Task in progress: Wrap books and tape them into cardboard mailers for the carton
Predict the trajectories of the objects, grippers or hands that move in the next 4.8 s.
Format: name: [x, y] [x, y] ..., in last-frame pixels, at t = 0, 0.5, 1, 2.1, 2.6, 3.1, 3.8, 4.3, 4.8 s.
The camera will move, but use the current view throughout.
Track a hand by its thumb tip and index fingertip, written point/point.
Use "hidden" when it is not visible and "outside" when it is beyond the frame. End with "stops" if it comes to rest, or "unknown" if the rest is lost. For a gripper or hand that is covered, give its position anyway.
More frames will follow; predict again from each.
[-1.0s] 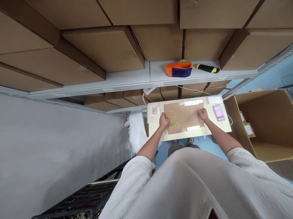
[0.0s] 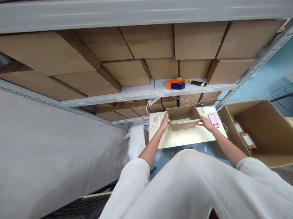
small brown cardboard box: [184, 118] [184, 119] [185, 121] [183, 126] [184, 126] [182, 126] [184, 126] stops
orange and blue tape dispenser: [176, 85] [176, 85] [176, 85] [176, 85] [176, 85] [175, 85] [184, 113] [186, 117] [189, 119]
left hand: [169, 114]/[168, 111] [174, 118]/[172, 113] [172, 124]/[172, 116] [175, 124]/[173, 119] [176, 127]/[178, 122] [177, 127]/[178, 121] [177, 127]/[178, 121] [177, 127]/[178, 122] [181, 116]/[179, 116]
right hand: [200, 115]/[195, 116] [194, 119]/[197, 118] [197, 116]/[194, 110] [192, 125]/[190, 117] [188, 110]/[187, 106] [179, 89]/[177, 86] [188, 114]/[190, 111] [188, 123]/[188, 116] [192, 124]/[191, 119]

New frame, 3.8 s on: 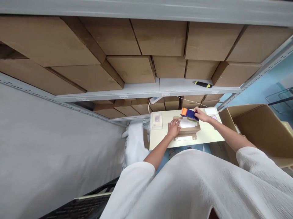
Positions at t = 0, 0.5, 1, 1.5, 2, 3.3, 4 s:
orange and blue tape dispenser: [190, 114] [190, 118] [193, 119] [189, 120] [188, 119] [183, 120] [183, 121]
left hand: [180, 127]/[181, 121] [180, 127]/[181, 122] [185, 117]/[183, 116] [181, 120]/[176, 116] [171, 122]/[166, 118] [174, 126]/[172, 121] [177, 129]/[177, 118]
right hand: [193, 114]/[195, 112] [192, 124]/[192, 117] [196, 125]/[195, 120] [195, 125]/[193, 120] [192, 124]/[192, 119] [188, 123]/[187, 119] [190, 124]/[188, 120]

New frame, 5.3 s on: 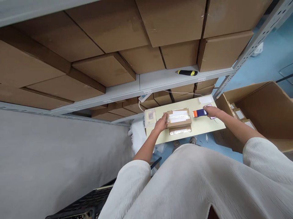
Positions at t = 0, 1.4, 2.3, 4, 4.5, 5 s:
small brown cardboard box: [179, 119] [179, 120] [178, 120] [173, 112] [173, 116] [171, 115]
left hand: [170, 124]/[167, 113] [168, 124]/[167, 113] [168, 114]/[166, 111] unknown
right hand: [208, 115]/[204, 112] [200, 120]/[201, 118] [186, 112]/[188, 109] [187, 107]/[188, 104] [189, 112]/[188, 111] [175, 116]/[175, 116]

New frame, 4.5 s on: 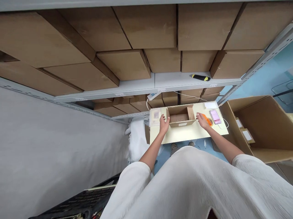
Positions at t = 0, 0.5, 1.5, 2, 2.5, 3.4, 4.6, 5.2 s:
book in translucent white wrap: [156, 117] [156, 117] [156, 117] [156, 118] [156, 117] [154, 103] [182, 117] [182, 117]
left hand: [168, 117]/[164, 114] [172, 118]/[174, 115] [167, 122]/[167, 117] [152, 120]/[149, 118] [155, 120]/[151, 119] [151, 111]/[148, 109] [176, 125]/[170, 112] [176, 120]/[171, 111]
right hand: [197, 114]/[195, 113] [185, 117]/[184, 117] [189, 124]/[186, 108] [190, 124]/[187, 108] [190, 125]/[187, 108] [190, 124]/[187, 108] [193, 112]/[194, 106] [192, 113]/[191, 109]

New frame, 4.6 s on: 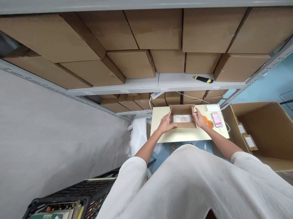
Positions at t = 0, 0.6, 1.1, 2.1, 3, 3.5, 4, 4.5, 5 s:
orange and blue tape dispenser: [208, 122] [208, 122] [208, 122] [206, 122] [188, 109] [185, 111] [188, 110] stops
left hand: [176, 125]/[171, 111] [176, 120]/[173, 111] [176, 119]/[177, 109] [175, 123]/[178, 116] [175, 122]/[178, 116] [175, 122]/[178, 116] [174, 121]/[177, 116] [180, 111]/[178, 107] [180, 112]/[176, 107]
right hand: [194, 113]/[195, 108] [192, 114]/[193, 110] [191, 116]/[190, 110] [204, 124]/[205, 125] [193, 109]/[193, 111] [186, 115]/[189, 110] [189, 116]/[192, 112] stops

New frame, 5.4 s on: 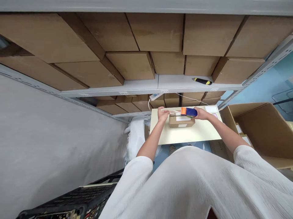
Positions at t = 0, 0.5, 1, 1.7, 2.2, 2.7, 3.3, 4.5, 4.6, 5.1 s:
orange and blue tape dispenser: [189, 112] [186, 112] [184, 112] [184, 113] [183, 113] [197, 113] [204, 116] [194, 97] [188, 92] [181, 82]
left hand: [170, 112]/[164, 107] [165, 117]/[160, 113] [169, 117]/[166, 115] [169, 117]/[170, 111] [174, 121]/[174, 111] [174, 121]/[175, 111] [174, 121]/[174, 112] [175, 121]/[176, 112] [175, 121]/[176, 112] [175, 122]/[177, 114]
right hand: [192, 118]/[193, 113] [190, 116]/[189, 112] [188, 116]/[188, 113] [188, 116]/[188, 112] [189, 117]/[188, 113] [204, 115]/[201, 112] [211, 119]/[209, 115] [198, 101]/[199, 99] [192, 96]/[193, 92] [183, 85]/[184, 79]

